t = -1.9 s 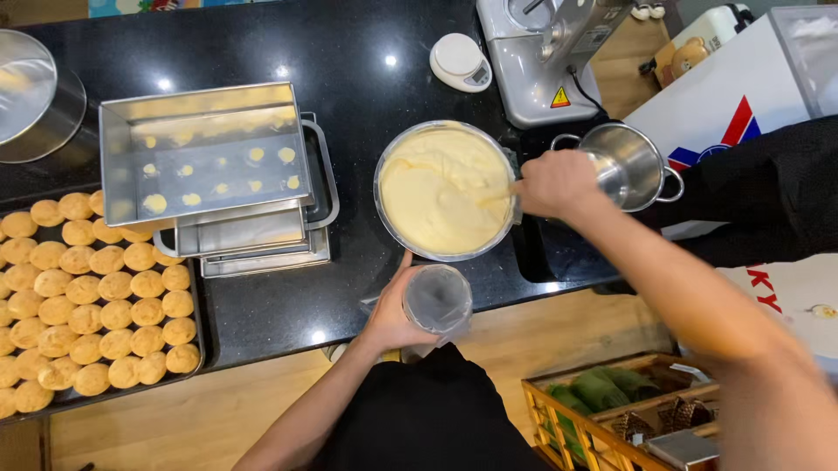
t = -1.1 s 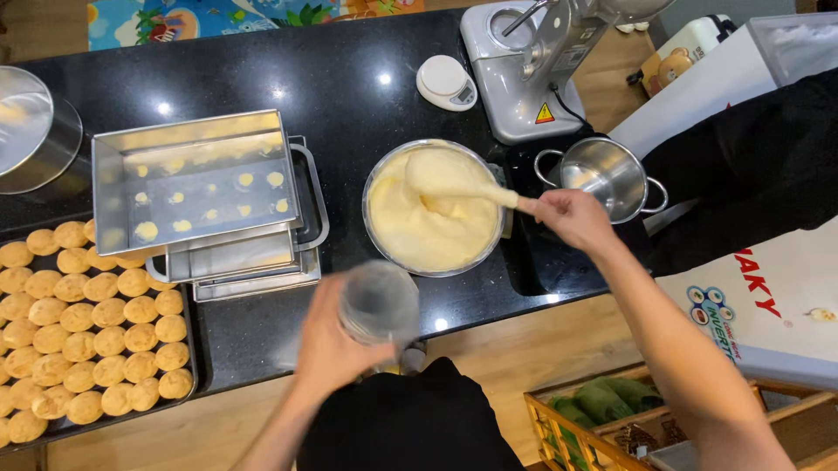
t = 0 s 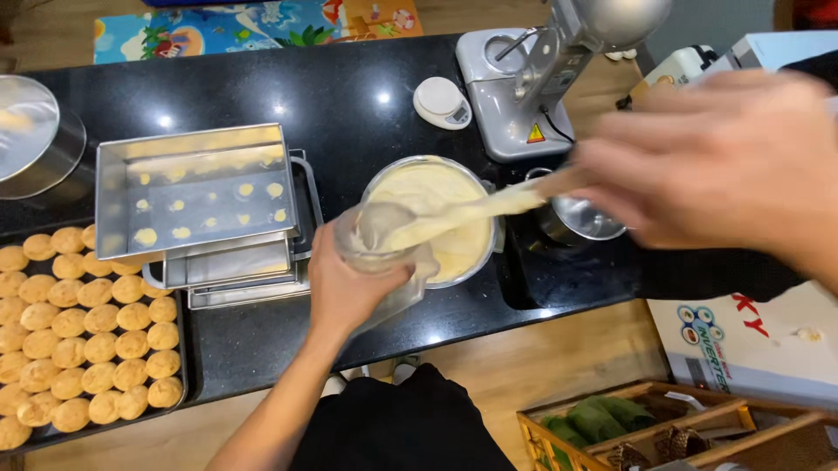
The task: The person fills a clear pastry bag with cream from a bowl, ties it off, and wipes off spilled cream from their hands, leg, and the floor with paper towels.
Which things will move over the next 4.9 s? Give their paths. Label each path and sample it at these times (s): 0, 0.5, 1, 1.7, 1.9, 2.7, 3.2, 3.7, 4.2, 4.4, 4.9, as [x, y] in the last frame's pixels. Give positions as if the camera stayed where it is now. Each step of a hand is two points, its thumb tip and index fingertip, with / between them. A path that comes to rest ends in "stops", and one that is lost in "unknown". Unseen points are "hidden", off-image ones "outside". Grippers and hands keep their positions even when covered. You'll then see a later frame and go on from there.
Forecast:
spatula with wooden handle: [498, 204] [494, 204] [490, 222] [531, 165] [501, 181] [506, 200] [491, 234] [531, 182] [484, 198] [461, 225] [510, 200]
clear pastry bag: [380, 242] [402, 321] [404, 318] [417, 210] [439, 227] [390, 318] [407, 314] [382, 249] [412, 243] [390, 245] [367, 309]
clear cup: [376, 241] [401, 319] [403, 315] [419, 213] [439, 231] [389, 318] [406, 313] [382, 249] [410, 246] [386, 246] [366, 312]
left hand: [409, 271]/[369, 215] [411, 361]/[399, 295] [410, 360]/[402, 293] [430, 253]/[399, 181] [461, 269]/[415, 195] [406, 360]/[378, 292] [416, 354]/[406, 291] [398, 291]/[365, 226] [441, 277]/[391, 221] [424, 265]/[382, 228] [395, 346]/[353, 283]
right hand: [561, 179]/[619, 168] [503, 204]/[521, 199] [506, 225]/[522, 236] [588, 154]/[627, 162] [509, 174]/[563, 146] [524, 198]/[546, 193] [511, 231]/[530, 242] [575, 181]/[594, 194] [494, 185]/[563, 168] [488, 220]/[500, 215] [542, 196]/[572, 193]

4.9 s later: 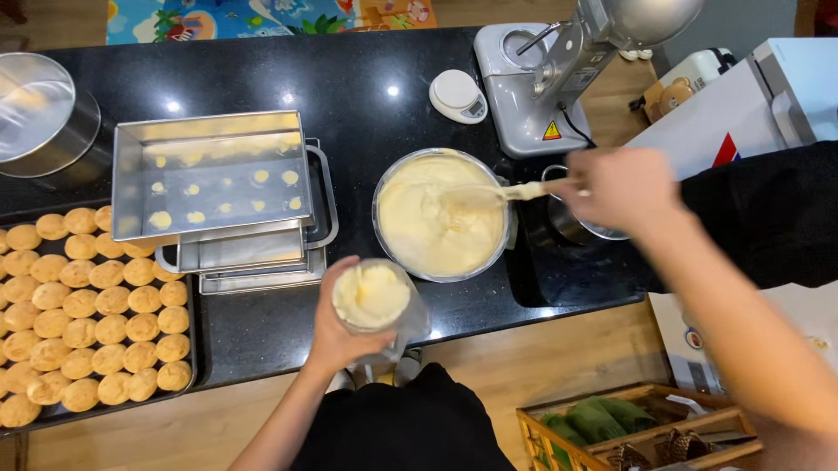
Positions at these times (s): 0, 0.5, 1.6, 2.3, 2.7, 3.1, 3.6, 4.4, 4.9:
spatula with wooden handle: [521, 192] [494, 237] [551, 131] [548, 186] [553, 150] [531, 199] [507, 224] [517, 238] [517, 238]
clear pastry bag: [373, 297] [420, 309] [433, 190] [415, 211] [398, 223] [378, 234] [366, 330] [385, 325] [390, 327]
clear cup: [372, 300] [416, 304] [454, 208] [441, 225] [424, 233] [398, 242] [372, 332] [368, 317] [368, 317]
left hand: [401, 335]/[360, 270] [427, 349]/[414, 285] [462, 234]/[413, 164] [464, 233]/[403, 178] [436, 255]/[373, 203] [418, 265]/[354, 213] [387, 372]/[347, 300] [310, 327]/[313, 353] [313, 326]/[340, 325]
right hand: [554, 189]/[585, 187] [504, 236]/[532, 242] [604, 107]/[651, 86] [604, 197]/[635, 190] [623, 157]/[645, 165] [588, 194]/[614, 211] [520, 225]/[537, 225] [447, 318]/[430, 334] [436, 316]/[425, 295]

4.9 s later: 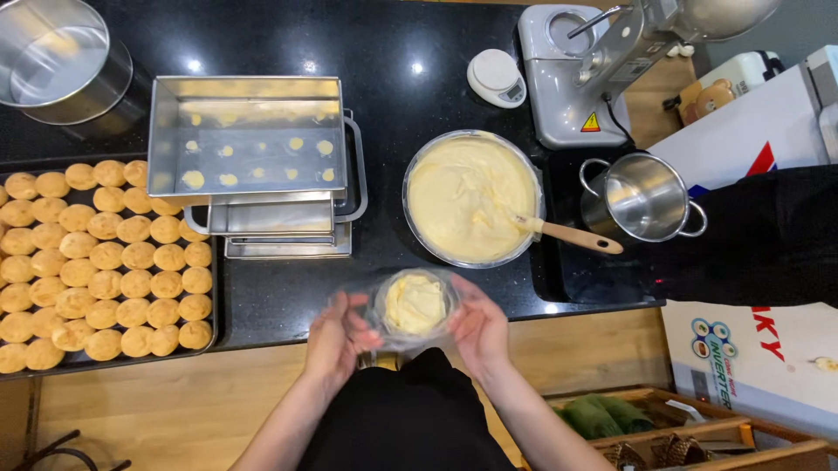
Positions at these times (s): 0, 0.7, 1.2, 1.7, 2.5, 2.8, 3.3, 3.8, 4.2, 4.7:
clear pastry bag: [414, 305] [431, 273] [454, 272] [400, 295] [470, 260] [450, 332] [590, 330] [556, 281] [551, 281] [569, 293]
clear cup: [414, 306] [414, 306] [445, 290] [409, 317] [422, 278] [424, 271] stops
left hand: [339, 296]/[365, 298] [421, 295]/[404, 252] [452, 258]/[442, 262] [587, 338]/[608, 309] [457, 296]/[468, 217] [434, 382]/[488, 368] [570, 201]/[570, 216] [432, 112]/[449, 122] [438, 115]/[453, 123] [437, 124]/[450, 132]
right hand: [462, 298]/[452, 277] [509, 282]/[490, 265] [418, 304]/[462, 239] [446, 313]/[455, 207] [524, 231]/[511, 194] [506, 265]/[470, 213] [688, 341]/[689, 307] [620, 286]/[609, 282] [615, 292]/[599, 294] [647, 295]/[594, 303]

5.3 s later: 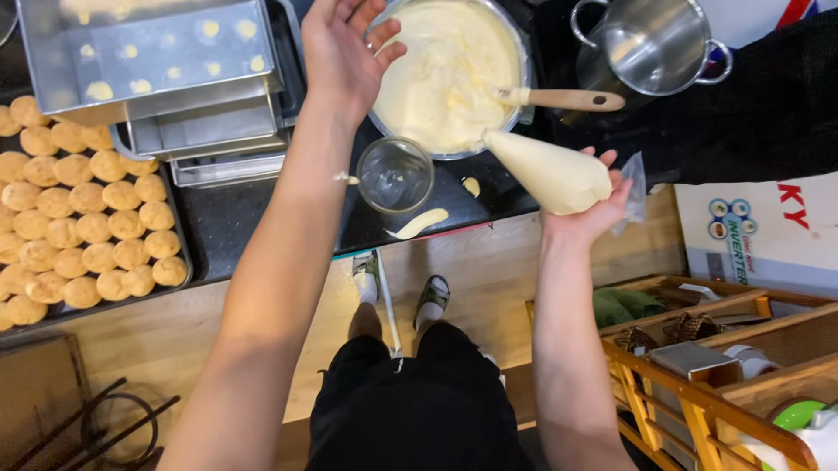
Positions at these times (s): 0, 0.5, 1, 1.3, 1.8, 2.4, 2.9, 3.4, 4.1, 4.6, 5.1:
clear pastry bag: [560, 177] [558, 177] [558, 185] [557, 187] [560, 191] [568, 201] [595, 224] [592, 221] [577, 222] [553, 225] [554, 255]
left hand: outside [340, 1]/outside outside outside outside/[384, 0] outside/[398, 2] outside/[428, 11] outside/[399, 20] [360, 13]/[374, 30] outside outside
right hand: [628, 179]/[610, 185] [620, 172]/[613, 183] [605, 175]/[614, 188] [597, 181]/[612, 192] [598, 186]/[612, 195] [633, 205]/[630, 192] [658, 237]/[658, 225] [644, 229]/[655, 235] [623, 224]/[635, 229] [603, 226]/[609, 234] [601, 259]/[604, 245]

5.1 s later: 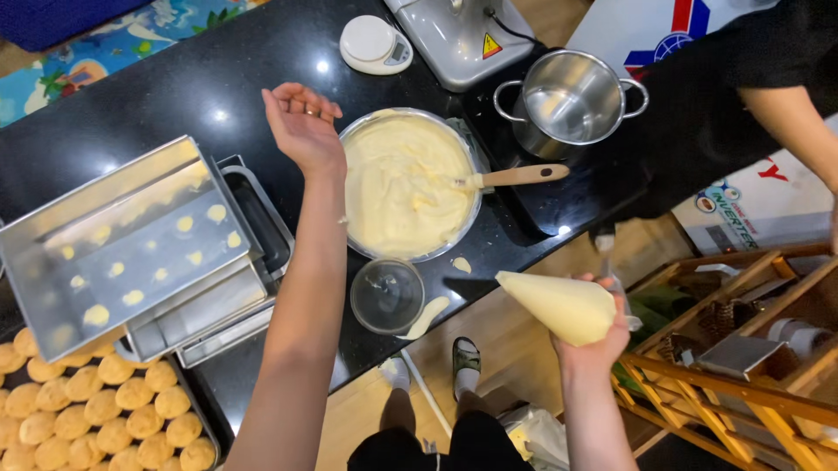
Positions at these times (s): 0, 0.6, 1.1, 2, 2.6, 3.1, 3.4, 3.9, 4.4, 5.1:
clear pastry bag: [567, 306] [552, 296] [546, 282] [523, 239] [509, 238] [516, 246] [529, 261] [529, 252] [535, 232] [519, 243]
left hand: [266, 97]/[300, 92] [326, 160]/[345, 143] [370, 210]/[356, 193] [271, 152]/[318, 179] [280, 164]/[321, 188] [280, 186]/[316, 205] [282, 190]/[319, 208] [287, 196]/[320, 214] [280, 203]/[313, 220] [285, 206]/[317, 221]
right hand: [613, 296]/[610, 283] [597, 283]/[594, 292] [592, 271]/[586, 269] [613, 225]/[558, 237] [609, 219]/[547, 235] [602, 234]/[553, 244] [631, 253]/[567, 261] [624, 239]/[571, 253] [542, 227]/[498, 242] [591, 217]/[565, 230]

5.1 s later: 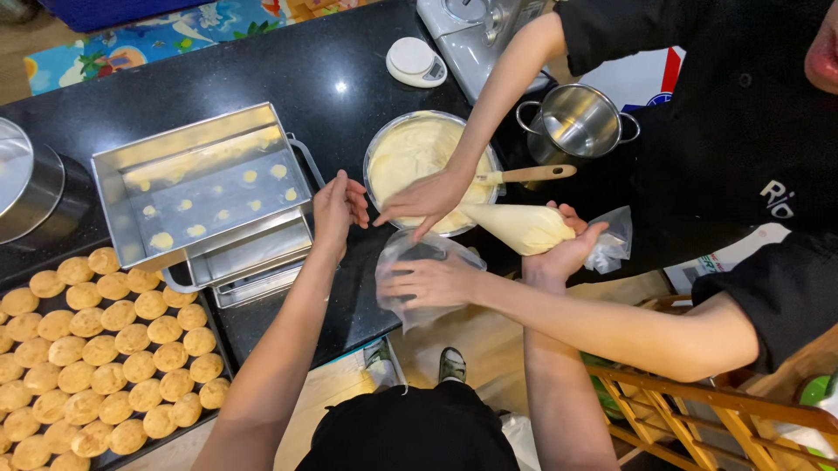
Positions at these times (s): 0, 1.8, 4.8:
clear pastry bag: [530, 228] [398, 255] [295, 275]
left hand: [342, 174]/[365, 192] [198, 269]/[253, 259] [454, 343]/[460, 353]
right hand: [590, 210]/[569, 218] [391, 239]/[380, 242] [832, 260]/outside

